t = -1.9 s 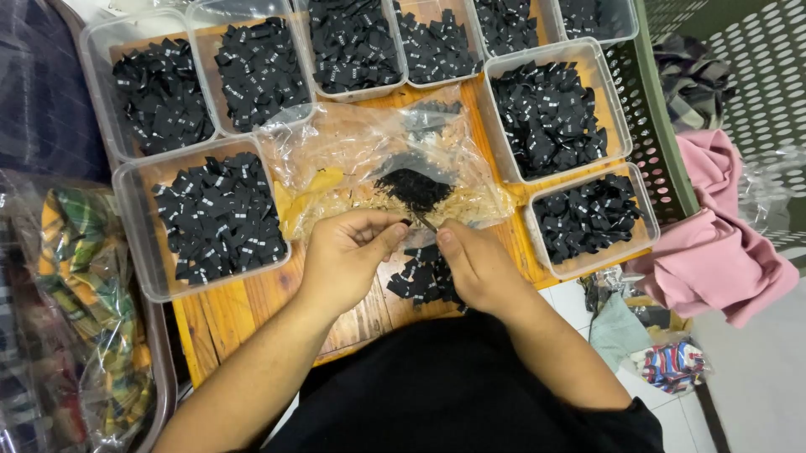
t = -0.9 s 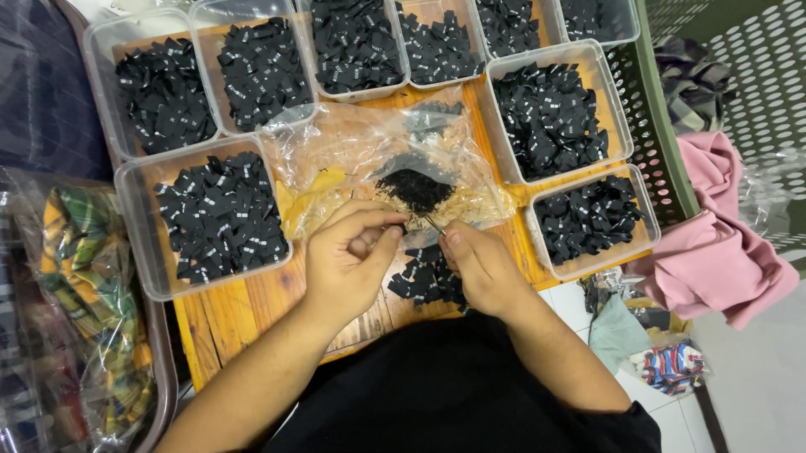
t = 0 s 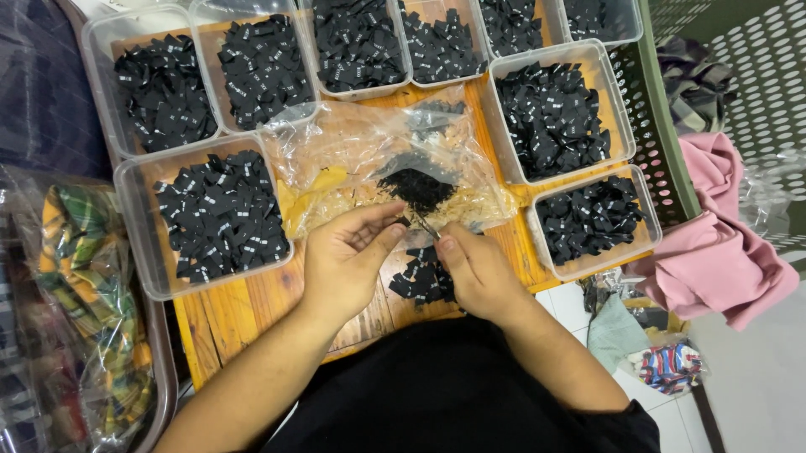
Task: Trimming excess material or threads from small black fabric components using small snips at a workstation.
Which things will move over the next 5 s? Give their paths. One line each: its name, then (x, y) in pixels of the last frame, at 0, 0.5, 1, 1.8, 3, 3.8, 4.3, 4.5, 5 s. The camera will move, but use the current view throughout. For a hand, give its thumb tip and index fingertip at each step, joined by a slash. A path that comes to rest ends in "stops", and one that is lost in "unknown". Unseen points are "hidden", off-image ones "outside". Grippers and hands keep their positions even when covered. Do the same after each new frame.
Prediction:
pink-handled thread snips: (436, 234) (428, 239) (425, 237) (427, 239) (426, 238) (468, 221) (469, 220) (466, 222) (459, 229)
left hand: (402, 227)/(400, 200) (404, 231)/(406, 221) (407, 233)/(407, 223) (405, 232)/(407, 224) (407, 234)/(409, 226) (386, 233)/(387, 215) (231, 196)/(203, 181) (307, 220)/(312, 214) (410, 302)/(408, 300)
right hand: (449, 234)/(439, 259) (436, 239)/(428, 252) (434, 239)/(429, 252) (435, 241)/(433, 256) (435, 240)/(432, 258) (477, 224)/(462, 242) (474, 228)/(473, 248) (468, 230)/(466, 248) (454, 234)/(450, 242)

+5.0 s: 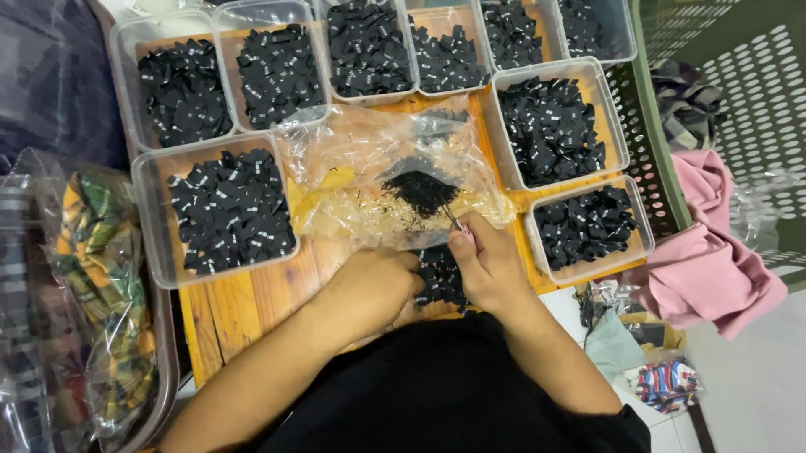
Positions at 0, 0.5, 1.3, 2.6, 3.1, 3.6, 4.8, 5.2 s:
pink-handled thread snips: (460, 228) (469, 226) (468, 241) (436, 239) (431, 239) (429, 238) (430, 240) (432, 232)
small black fabric label: hidden hidden (405, 265) (412, 225) (413, 227) (413, 225) stops
left hand: (410, 298)/(409, 296) (423, 272)/(433, 266) (436, 260)/(443, 240) (408, 229)/(414, 221) stops
right hand: (455, 232)/(451, 241) (468, 227)/(456, 242) (447, 246)/(439, 237) (444, 243)/(435, 242) (436, 242)/(429, 249) (437, 241)/(428, 251) (434, 244)/(436, 255) (440, 233)/(439, 252)

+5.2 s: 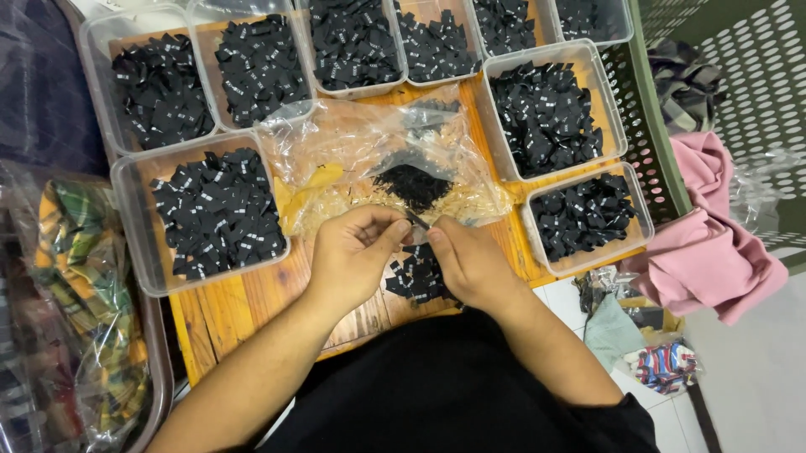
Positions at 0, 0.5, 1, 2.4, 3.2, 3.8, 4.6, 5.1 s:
pink-handled thread snips: (427, 228) (454, 230) (449, 232) (448, 227) (428, 238) (425, 237) (421, 236) (426, 226)
left hand: (406, 224)/(410, 218) (403, 221)/(403, 209) (398, 220)/(392, 209) (409, 235)/(411, 215) (402, 228)/(406, 222) (404, 229)/(408, 223) (399, 227)/(404, 223) (399, 222)/(403, 218)
right hand: (435, 230)/(435, 248) (433, 242)/(445, 238) (415, 238)/(417, 228) (419, 231)/(420, 228) (436, 240)/(426, 248) (432, 238)/(423, 247) (431, 238)/(425, 252) (434, 227)/(429, 247)

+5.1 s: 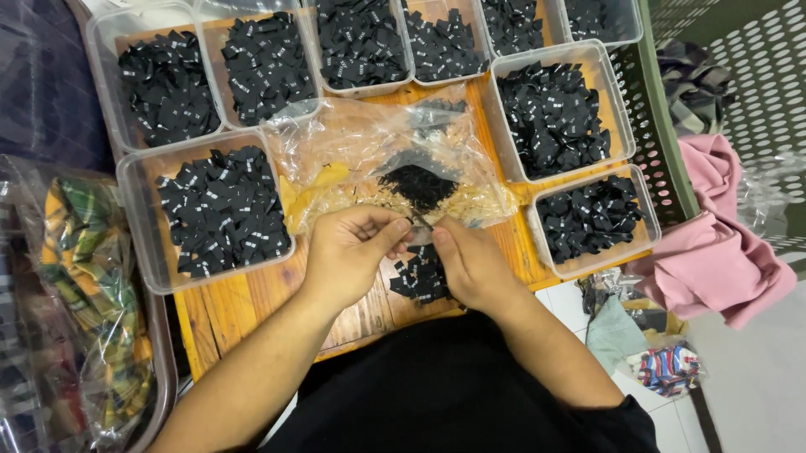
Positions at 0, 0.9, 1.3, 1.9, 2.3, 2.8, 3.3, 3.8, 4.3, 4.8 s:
pink-handled thread snips: (431, 228) (450, 223) (448, 223) (459, 222) (465, 222) (469, 220) (466, 228) (466, 229) (465, 230) (454, 253)
small black fabric label: (412, 220) (386, 209) (382, 208) (384, 210) hidden hidden hidden hidden hidden hidden
left hand: (404, 224)/(408, 219) (386, 218)/(388, 199) (382, 214)/(384, 197) (370, 217)/(383, 198) (359, 211)/(358, 196) (248, 227)/(217, 201) (401, 288)/(405, 281) (399, 283)/(402, 279) (413, 289)/(414, 284) (413, 264)/(417, 259)
right hand: (439, 228)/(434, 249) (444, 226)/(453, 206) (447, 229)/(441, 193) (442, 221)/(454, 210) (448, 221)/(458, 185) (454, 220)/(464, 194) (445, 221)/(455, 198) (445, 227)/(455, 204) (441, 231)/(449, 210) (431, 267)/(430, 255)

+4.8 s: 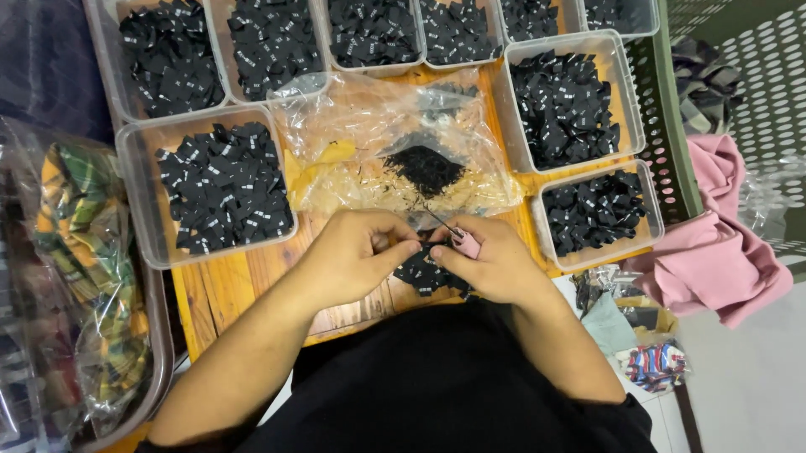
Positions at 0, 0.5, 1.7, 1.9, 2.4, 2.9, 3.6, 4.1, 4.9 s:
pink-handled thread snips: (458, 238) (459, 229) (475, 203) (472, 204) (444, 220) (440, 218) stops
small black fabric label: (426, 245) (420, 228) (434, 204) (431, 200) (428, 202) stops
left hand: (418, 246)/(422, 241) (411, 227)/(414, 213) (428, 213)/(431, 195) (423, 209)/(427, 195) (424, 205)/(427, 198) stops
right hand: (434, 251)/(434, 239) (425, 240)/(428, 225) (441, 207)/(441, 202) (437, 200)/(439, 191) (453, 226)/(440, 233) (453, 219)/(438, 232) stops

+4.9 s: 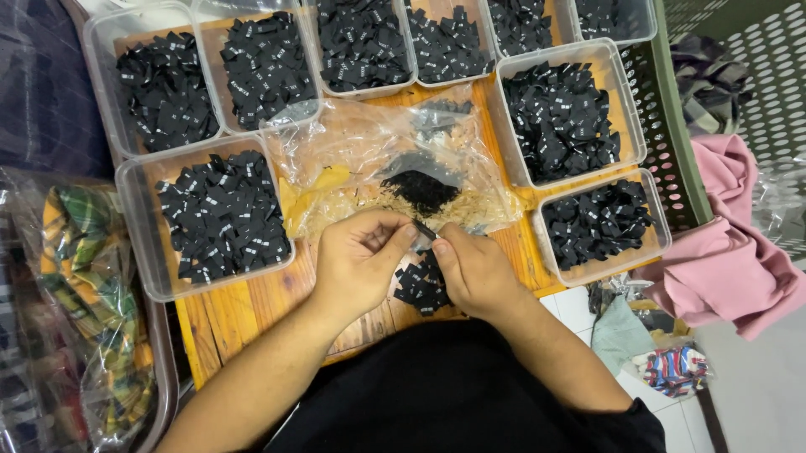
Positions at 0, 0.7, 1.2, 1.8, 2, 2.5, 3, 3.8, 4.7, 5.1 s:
pink-handled thread snips: (433, 237) (448, 230) (459, 229) (423, 284) (424, 283) (461, 247) (461, 231) (437, 241) (430, 239) (428, 237)
small black fabric label: (417, 224) (414, 218) (414, 220) (389, 203) (385, 202) (406, 222) (420, 229) (410, 221) stops
left hand: (412, 226)/(416, 223) (405, 224)/(410, 214) (405, 228)/(411, 213) (385, 208)/(385, 197) (385, 213)/(383, 194) (401, 224)/(398, 209) (412, 232)/(413, 218) (404, 223)/(408, 215) stops
right hand: (444, 238)/(440, 257) (460, 231)/(450, 251) (427, 231)/(426, 213) (429, 286)/(421, 254) (427, 286)/(421, 253) (442, 249)/(439, 242) (425, 233)/(426, 225) (448, 244)/(436, 252) (440, 240)/(432, 252) (436, 243)/(432, 255)

